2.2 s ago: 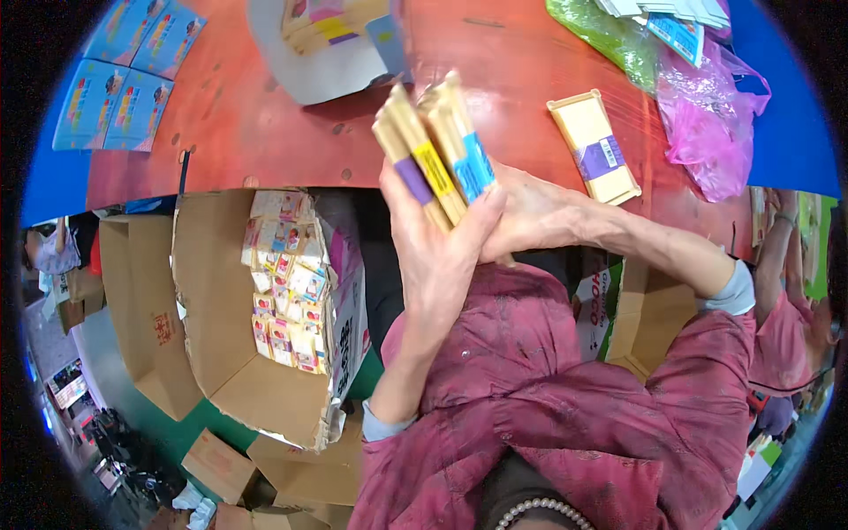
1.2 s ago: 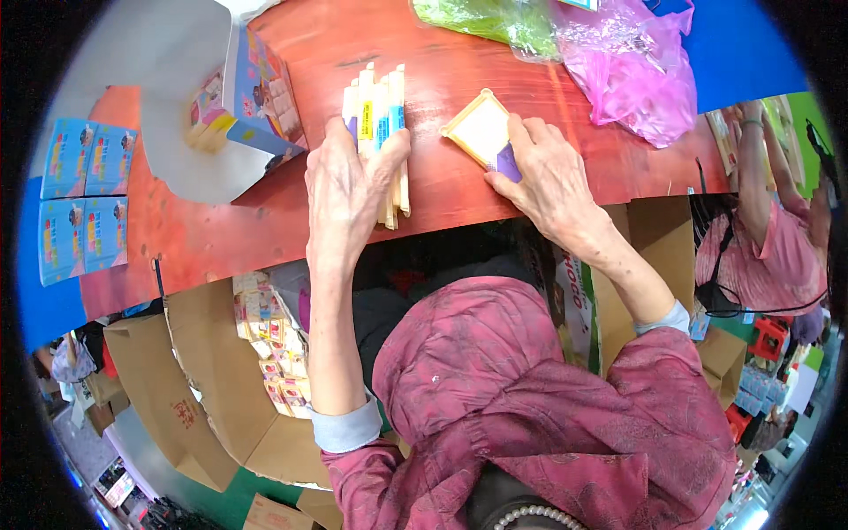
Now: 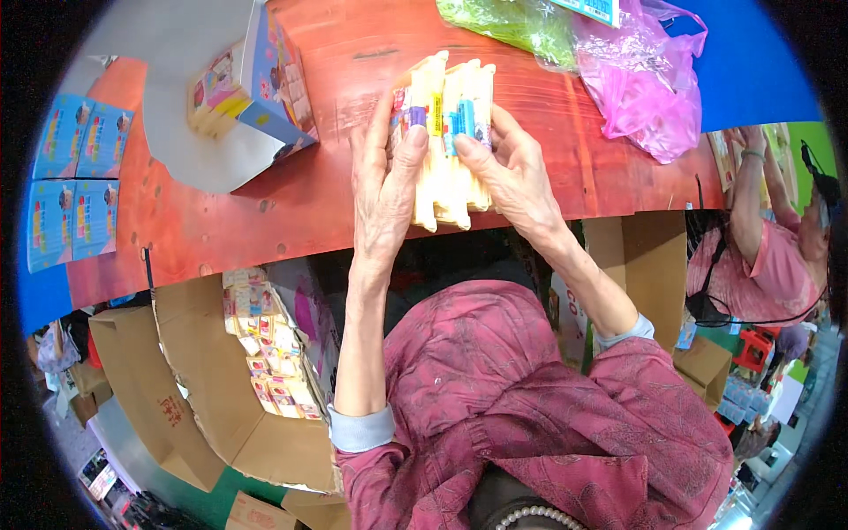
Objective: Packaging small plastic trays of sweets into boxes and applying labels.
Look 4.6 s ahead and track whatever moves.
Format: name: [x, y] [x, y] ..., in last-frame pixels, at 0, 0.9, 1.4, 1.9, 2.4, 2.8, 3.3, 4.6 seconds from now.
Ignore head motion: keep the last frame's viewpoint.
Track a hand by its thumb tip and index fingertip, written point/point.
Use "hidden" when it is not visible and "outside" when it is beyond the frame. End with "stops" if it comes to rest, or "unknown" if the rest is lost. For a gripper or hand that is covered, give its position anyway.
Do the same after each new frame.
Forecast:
stack of yellow sweet trays: [441, 138] [430, 108] [445, 116] [424, 131] [434, 161] [443, 183] [421, 224] [334, 258]
sweet tray with purple label: [485, 130] hidden hidden [413, 99] [423, 126] [434, 148] [401, 181] hidden
left hand: [423, 125]/[390, 93] [439, 135]/[415, 59] [429, 169]/[426, 59] [437, 182]/[333, 110] [438, 198]/[358, 132] [433, 212]/[357, 149] [411, 267]/[314, 206] [248, 347]/[275, 235]
right hand: [458, 136]/[461, 108] [449, 167]/[440, 129] [462, 162]/[460, 61] [458, 183]/[456, 76] [458, 206]/[463, 110] [462, 215]/[472, 130] [452, 256]/[460, 160] [360, 250]/[327, 185]

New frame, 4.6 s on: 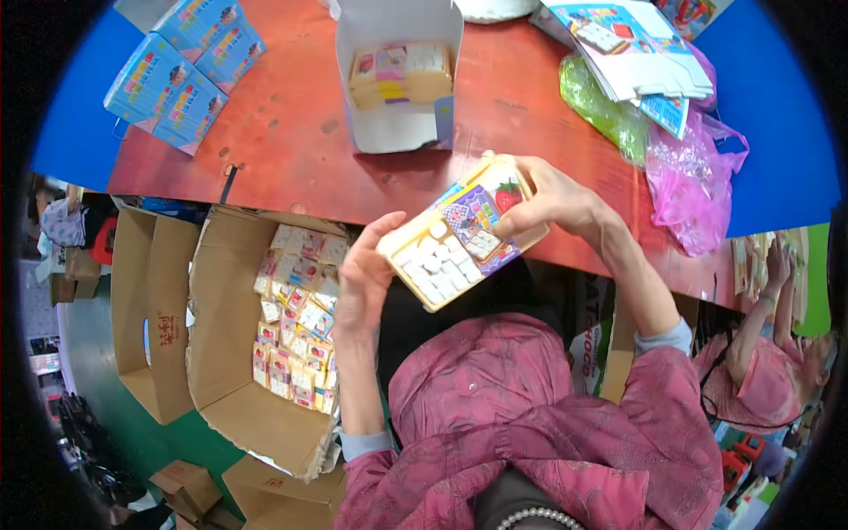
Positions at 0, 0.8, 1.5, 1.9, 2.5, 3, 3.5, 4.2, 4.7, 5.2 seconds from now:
stack of yellow sweet trays: [464, 231] [444, 217] [425, 177] [397, 60] [369, 55] [361, 47] [335, 47] [338, 46] [355, 48] [338, 55]
left hand: [371, 265]/[401, 202] [456, 247]/[441, 209] [384, 178]/[399, 145] [353, 59]/[373, 48] [303, 51]/[334, 34] [312, 31]/[334, 23] [286, 9]/outside [269, 24]/[300, 15] [291, 28]/[309, 21] [333, 46]/[314, 36]
right hand: [494, 229]/[471, 179] [459, 286]/[478, 205] [460, 112]/[430, 80] [492, 104]/[451, 87] [496, 101]/[454, 94] [481, 104]/[445, 96] [428, 59]/[414, 33] [411, 75]/[383, 53] [408, 78]/[377, 58] [448, 17]/[436, 13]

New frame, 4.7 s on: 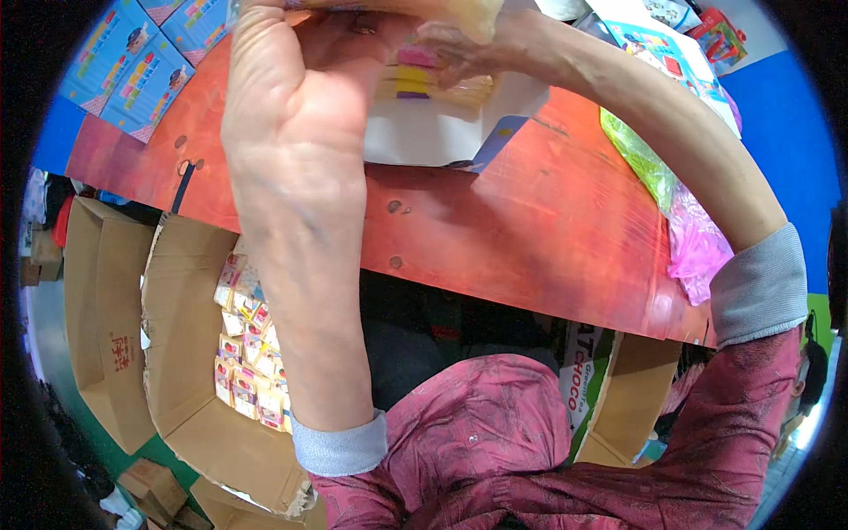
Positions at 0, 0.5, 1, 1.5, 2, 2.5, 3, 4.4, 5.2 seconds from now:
stack of yellow sweet trays: [398, 11] [362, 19] [407, 32] [426, 38] [427, 62] [421, 102] [426, 129] [424, 135] [400, 137]
open blue display box with white interior: [444, 106] [444, 106] [444, 106] [444, 106] [428, 100] [442, 118] [452, 144] stops
left hand: outside [360, 1]/outside [462, 45]/[370, 39] [447, 90]/[380, 41] [315, 93]/[305, 101] [327, 137]/[322, 105] [410, 206]/[377, 166] [420, 191]/[414, 169] [469, 180]/[474, 99]
right hand: [434, 71]/[398, 36] [517, 3]/outside outside [451, 38]/[394, 23] [427, 50]/[409, 54] [419, 100]/[419, 94] [425, 133]/[422, 133] [406, 140]/[419, 118] [425, 118]/[419, 82]

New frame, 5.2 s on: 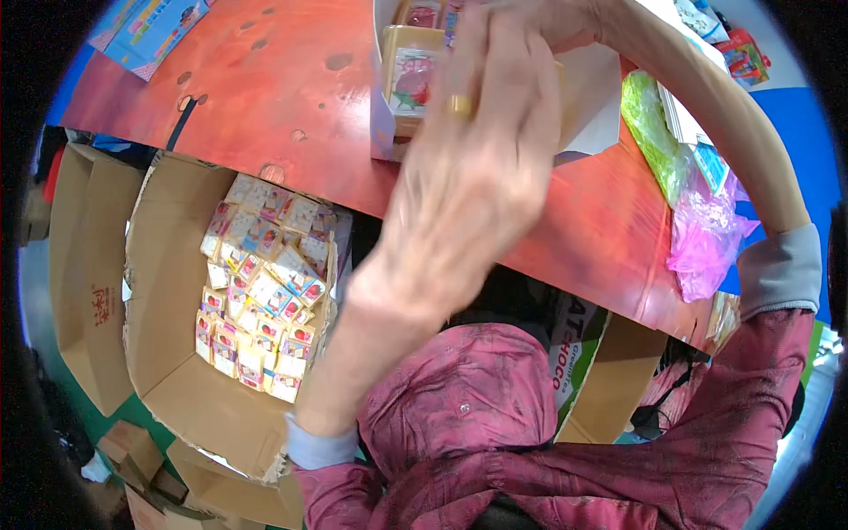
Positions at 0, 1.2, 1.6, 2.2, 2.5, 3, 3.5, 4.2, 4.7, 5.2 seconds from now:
stack of yellow sweet trays: [431, 82] [486, 120] [477, 104] [479, 116] [475, 113] [460, 108] [459, 109] [502, 64] [518, 35] [527, 24]
open blue display box with white interior: [497, 82] [497, 82] [497, 82] [497, 82] [497, 82] [497, 82] [487, 97] [489, 114] [495, 94] [475, 86]
left hand: [504, 131]/[529, 49] [451, 128]/[465, 36] [438, 140]/[460, 42] [431, 138]/[462, 48] [439, 135]/[452, 59] [389, 154]/[346, 105] [419, 139]/[379, 110] [417, 148]/[375, 113] [455, 141]/[460, 102] [464, 137]/[473, 70]
right hand: [464, 65]/[456, 33] [501, 81]/[480, 71] [522, 31]/[534, 32] [510, 77]/[534, 78] [505, 82]/[541, 81] [489, 93]/[484, 60] [479, 128]/[465, 92] [503, 82]/[473, 39] [526, 30]/outside [545, 23]/outside

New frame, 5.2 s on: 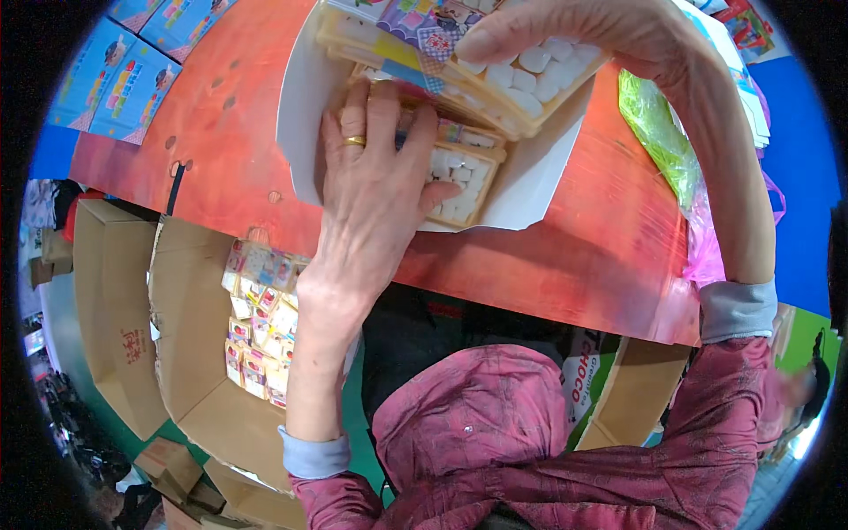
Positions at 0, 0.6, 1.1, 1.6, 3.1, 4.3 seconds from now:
stack of yellow sweet trays: [457, 50] [467, 62] [493, 70] [484, 63] [414, 97] [417, 146]
open blue display box with white interior: [435, 122] [437, 128] [446, 133] stops
left hand: [434, 177]/[427, 105] [461, 170]/[436, 128] [494, 140]/[431, 132] [486, 153]/[440, 138] [415, 246]/[408, 224] [442, 238]/[428, 225]
right hand: [463, 52]/[456, 8] [443, 45]/[463, 1] [451, 51]/outside [439, 26]/outside [408, 124]/[428, 90] [397, 120]/[440, 104]

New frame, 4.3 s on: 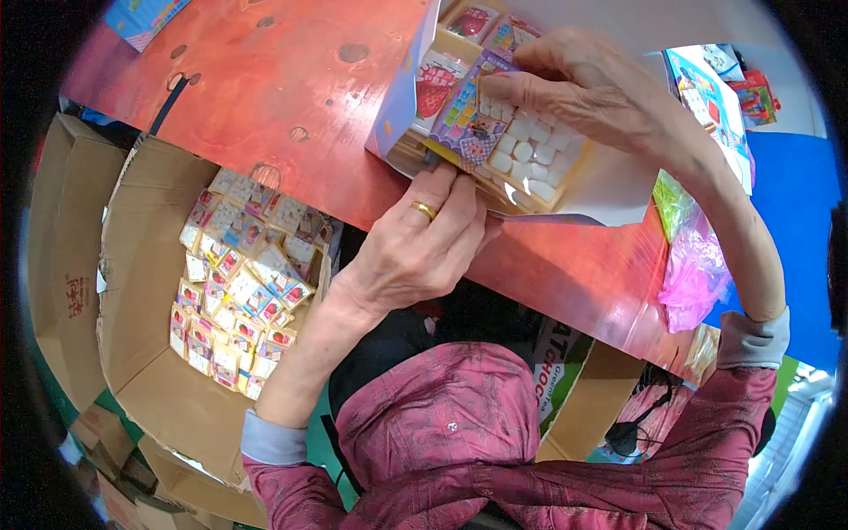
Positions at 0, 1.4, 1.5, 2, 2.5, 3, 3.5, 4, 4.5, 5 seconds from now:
stack of yellow sweet trays: [493, 122] [470, 147] [474, 145] [462, 143] [472, 137] [477, 141] [491, 136] [537, 142] stops
open blue display box with white interior: [517, 117] [519, 92] [517, 88] [517, 88] [517, 88] [515, 91] [523, 83] [629, 72] [622, 72] [556, 64]
left hand: [474, 222]/[469, 205] [487, 214]/[513, 177] [500, 210]/[534, 149] [496, 214]/[532, 142] [504, 212]/[546, 137] [323, 38]/[394, 81] [376, 80]/[401, 99] [605, 175]/[633, 97] [566, 104]/[526, 29] [563, 107]/[533, 35]
right hand: [493, 88]/[520, 91] [532, 88]/[520, 54] [563, 76]/[543, 41] [560, 103]/[557, 83] [559, 109]/[565, 94] [626, 109]/[569, 83] [608, 85]/[523, 51] [698, 112]/[610, 63] [668, 94]/[627, 45] [664, 89]/[621, 37]

